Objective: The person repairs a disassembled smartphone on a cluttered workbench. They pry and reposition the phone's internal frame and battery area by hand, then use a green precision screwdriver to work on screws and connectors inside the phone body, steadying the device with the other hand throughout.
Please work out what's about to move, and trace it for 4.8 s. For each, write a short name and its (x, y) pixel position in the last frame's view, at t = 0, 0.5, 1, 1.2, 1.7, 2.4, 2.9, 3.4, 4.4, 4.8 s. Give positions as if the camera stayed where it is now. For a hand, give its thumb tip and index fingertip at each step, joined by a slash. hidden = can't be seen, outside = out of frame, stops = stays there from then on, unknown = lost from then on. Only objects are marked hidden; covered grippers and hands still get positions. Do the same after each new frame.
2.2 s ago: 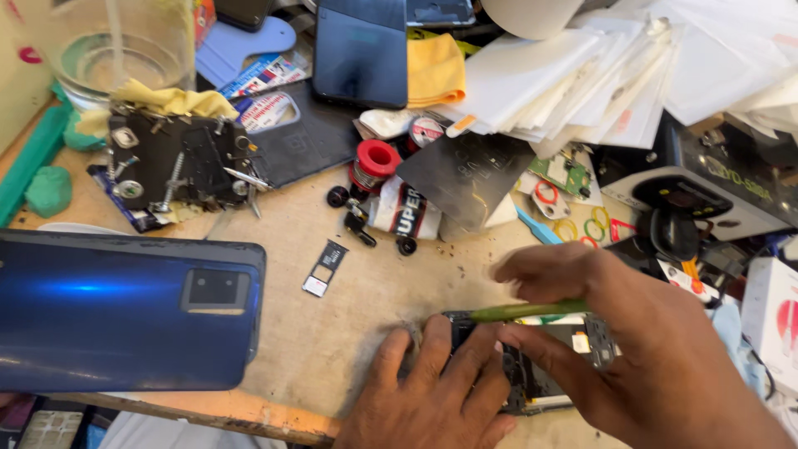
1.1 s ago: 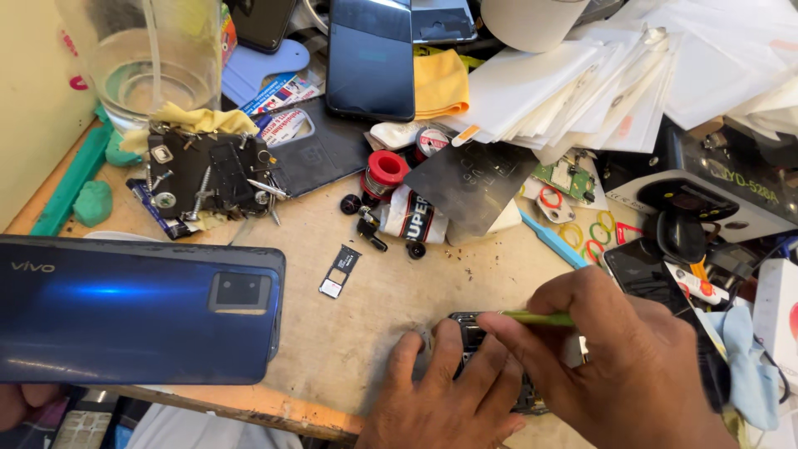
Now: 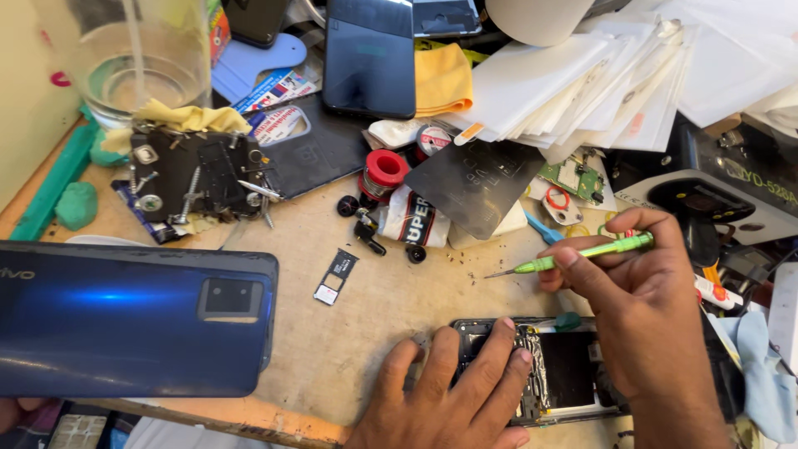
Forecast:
green precision screwdriver: (576, 254) (565, 258) (630, 294) (637, 319) (629, 327) (628, 328) (632, 329) (596, 359) (596, 326) (603, 323)
left hand: (526, 434)/(512, 353) (528, 439)/(511, 355) (525, 437)/(510, 364) (518, 434)/(513, 366) (528, 442)/(516, 363) (531, 445)/(515, 370) (533, 445)/(516, 370) (531, 440)/(515, 364) (524, 432)/(513, 356) (522, 433)/(512, 353)
right hand: (567, 256)/(608, 232) (560, 258)/(598, 231) (627, 295)/(666, 269) (639, 319)/(680, 297) (626, 328)/(672, 302) (622, 328)/(671, 302) (619, 330)/(678, 306) (601, 366)/(659, 365) (567, 337)/(621, 309) (563, 323)/(619, 290)

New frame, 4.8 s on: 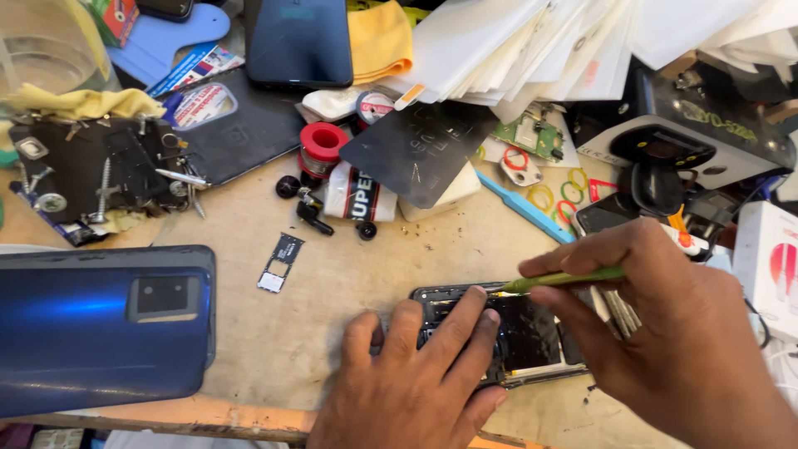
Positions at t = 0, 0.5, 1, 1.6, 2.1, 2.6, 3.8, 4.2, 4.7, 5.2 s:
green precision screwdriver: (561, 278) (563, 280) (565, 278) (543, 239) (545, 242) (568, 266) (559, 266) (561, 268) (572, 278) (597, 290)
left hand: (496, 396)/(482, 318) (483, 405)/(477, 318) (479, 400)/(474, 322) (464, 355)/(467, 340) (467, 350)/(469, 338) (450, 313)/(433, 268) (457, 300)/(451, 276) (456, 302)/(446, 294) (452, 315)/(443, 304) (456, 334)/(447, 300)
right hand: (523, 283)/(575, 244) (542, 297)/(593, 259) (549, 302)/(605, 266) (538, 251)/(576, 226) (541, 250)/(579, 224) (574, 274)/(602, 246) (567, 274)/(594, 246) (569, 277)/(596, 246) (561, 289)/(613, 248) (581, 294)/(638, 247)

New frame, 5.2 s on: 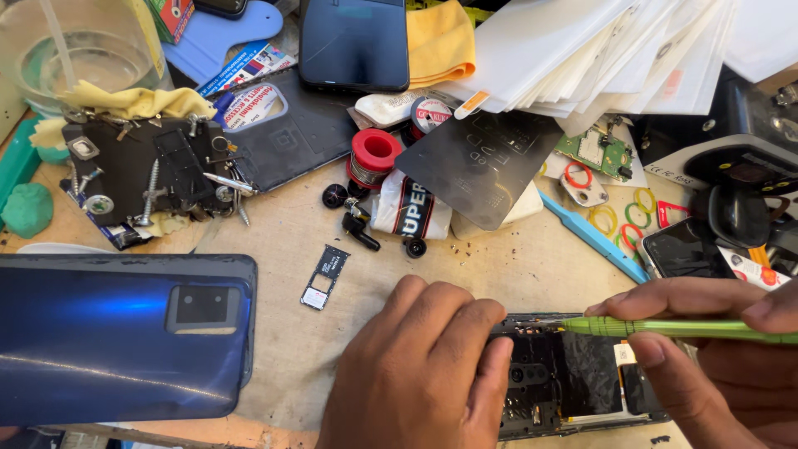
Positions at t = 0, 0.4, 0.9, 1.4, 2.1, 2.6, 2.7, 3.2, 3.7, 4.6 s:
green precision screwdriver: (667, 328) (663, 328) (658, 326) (620, 325) (613, 318) (606, 300) (591, 321) (581, 314) (626, 270) (653, 317)
left hand: (501, 362)/(493, 325) (510, 415)/(498, 356) (510, 414)/(502, 365) (509, 412)/(510, 363) (547, 425)/(520, 340) (543, 428)/(520, 341) (538, 425)/(516, 338) (540, 420)/(516, 341) (532, 421)/(516, 341) (510, 417)/(485, 332)
right hand: (645, 329)/(723, 286) (619, 336)/(684, 299) (612, 339)/(685, 297) (569, 332)/(642, 309) (568, 314)/(648, 285) (553, 301)/(627, 275) (546, 319)/(602, 290) (564, 339)/(614, 305) (623, 268)/(669, 255) (670, 324)/(700, 310)

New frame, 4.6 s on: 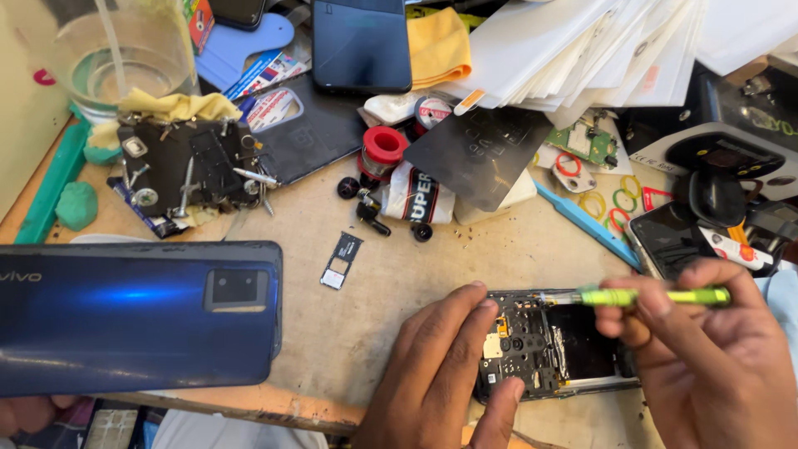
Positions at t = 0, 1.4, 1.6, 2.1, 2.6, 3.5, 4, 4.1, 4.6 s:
green precision screwdriver: (642, 297) (603, 353) (603, 353) (628, 365) (642, 386) (642, 374) (641, 371) (638, 373) (567, 373)
left hand: (512, 392)/(486, 313) (497, 388)/(485, 368) (493, 385)/(484, 370) (492, 385)/(482, 369) (495, 390)/(487, 371) (502, 400)/(488, 335) (504, 399)/(494, 322) (501, 400)/(493, 315) (499, 389)/(510, 274)
right hand: (658, 303)/(685, 289) (610, 361)/(636, 331) (607, 362)/(638, 336) (616, 363)/(660, 338) (609, 382)/(679, 351) (601, 382)/(659, 338) (598, 383)/(655, 337) (593, 386)/(652, 342) (558, 362)/(605, 363)

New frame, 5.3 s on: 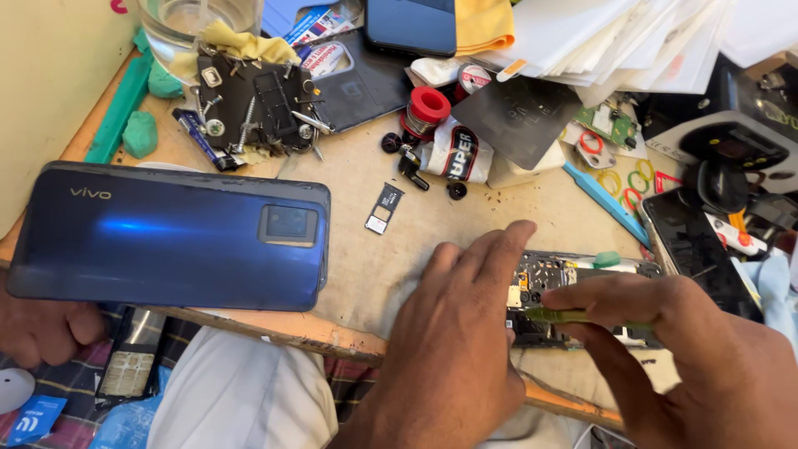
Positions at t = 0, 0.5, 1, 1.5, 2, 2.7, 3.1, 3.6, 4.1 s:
green precision screwdriver: (574, 317) (592, 314) (581, 306) (577, 325) (574, 330) (603, 228) (590, 226) (635, 278) (676, 390)
left hand: (503, 353)/(513, 221) (503, 352)/(507, 212) (498, 366)/(507, 215) (496, 367)/(502, 218) (492, 366)/(494, 225) (492, 369)/(497, 254) (493, 371)/(497, 254) (493, 369)/(497, 254) (500, 351)/(556, 257)
right hand: (566, 333)/(601, 303) (545, 322)/(609, 280) (558, 326)/(618, 296) (557, 322)/(609, 297) (560, 340)/(607, 318) (594, 238)/(639, 234) (588, 237)/(631, 232) (637, 301)/(680, 289) (677, 389)/(661, 376)

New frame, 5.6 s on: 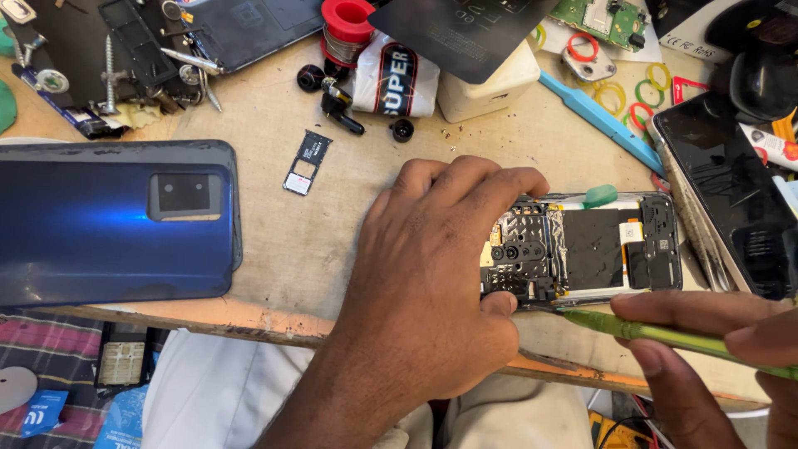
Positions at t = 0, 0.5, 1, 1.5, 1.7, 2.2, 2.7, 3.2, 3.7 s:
green precision screwdriver: (673, 337) (693, 336) (688, 325) (675, 327) (655, 320) (625, 314) (598, 310) (633, 308) (631, 306)
left hand: (495, 312)/(532, 194) (504, 311)/(529, 198) (508, 312)/(531, 215) (510, 313)/(528, 222) (511, 314)/(528, 220) (508, 313)/(526, 215) (506, 309)/(521, 213) stops
right hand: (638, 328)/(674, 312) (635, 333)/(717, 304) (633, 328)/(709, 295) (615, 326)/(680, 300) (595, 316)/(668, 297) (597, 312)/(650, 312) (592, 320)/(657, 292) (574, 313)/(652, 267) (578, 310)/(652, 261)

